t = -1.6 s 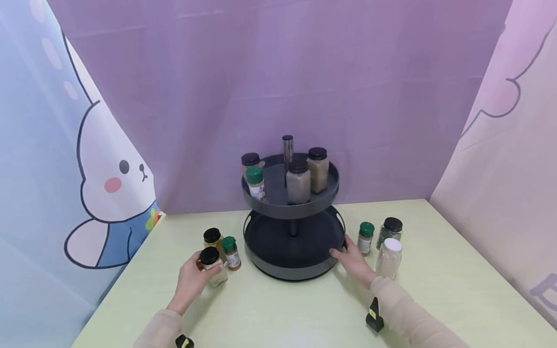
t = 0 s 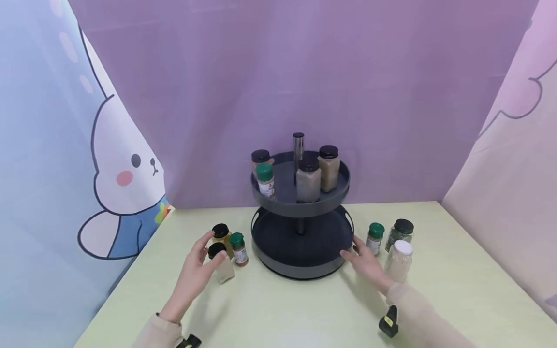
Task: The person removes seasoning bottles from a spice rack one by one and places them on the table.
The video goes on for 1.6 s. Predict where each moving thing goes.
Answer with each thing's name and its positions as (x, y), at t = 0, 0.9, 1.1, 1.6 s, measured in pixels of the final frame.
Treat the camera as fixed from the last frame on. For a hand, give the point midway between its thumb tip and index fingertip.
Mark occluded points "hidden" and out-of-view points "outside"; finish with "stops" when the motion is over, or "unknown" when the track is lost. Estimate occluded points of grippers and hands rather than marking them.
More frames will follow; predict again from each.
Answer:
left hand: (217, 241) (253, 176) stops
right hand: (347, 244) (349, 214) (348, 207) (346, 165)

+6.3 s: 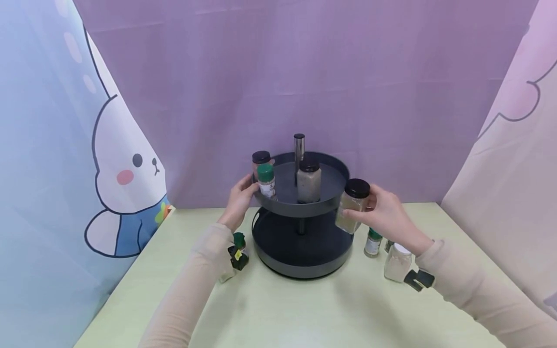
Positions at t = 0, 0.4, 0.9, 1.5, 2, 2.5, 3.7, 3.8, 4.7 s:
black-lidded jar of tan seasoning: (352, 206) (352, 220) (348, 237) (346, 249) (346, 256) (346, 261) (352, 268) stops
right hand: (346, 204) (347, 219) (343, 234) (342, 247) (342, 256) (343, 261) (349, 265) stops

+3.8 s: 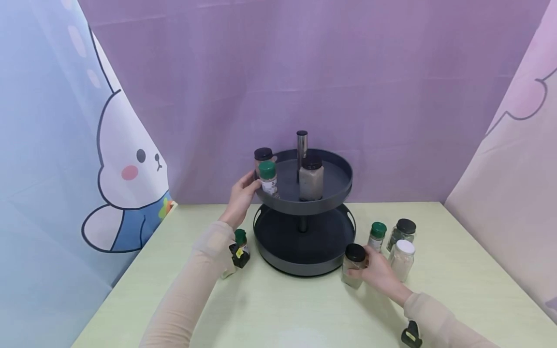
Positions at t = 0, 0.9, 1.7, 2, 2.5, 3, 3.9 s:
right hand: (351, 263) (352, 263) (352, 265) (351, 263) (352, 243) (352, 205) (325, 152)

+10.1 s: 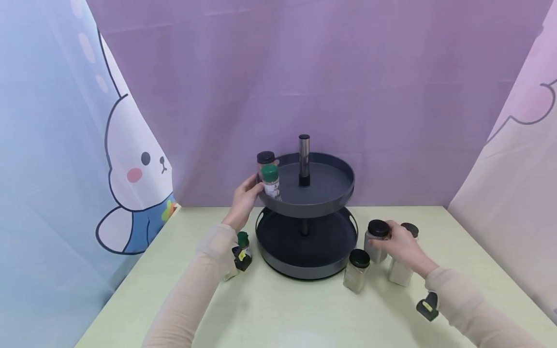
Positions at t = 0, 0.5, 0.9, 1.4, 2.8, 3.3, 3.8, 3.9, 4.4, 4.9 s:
black-lidded jar of gray seasoning: (376, 242) (373, 249) (371, 254) (371, 255) (374, 258) stops
right hand: (374, 236) (372, 243) (369, 245) (369, 247) (371, 247) (373, 245) (376, 238) (376, 234) (370, 194) (354, 170)

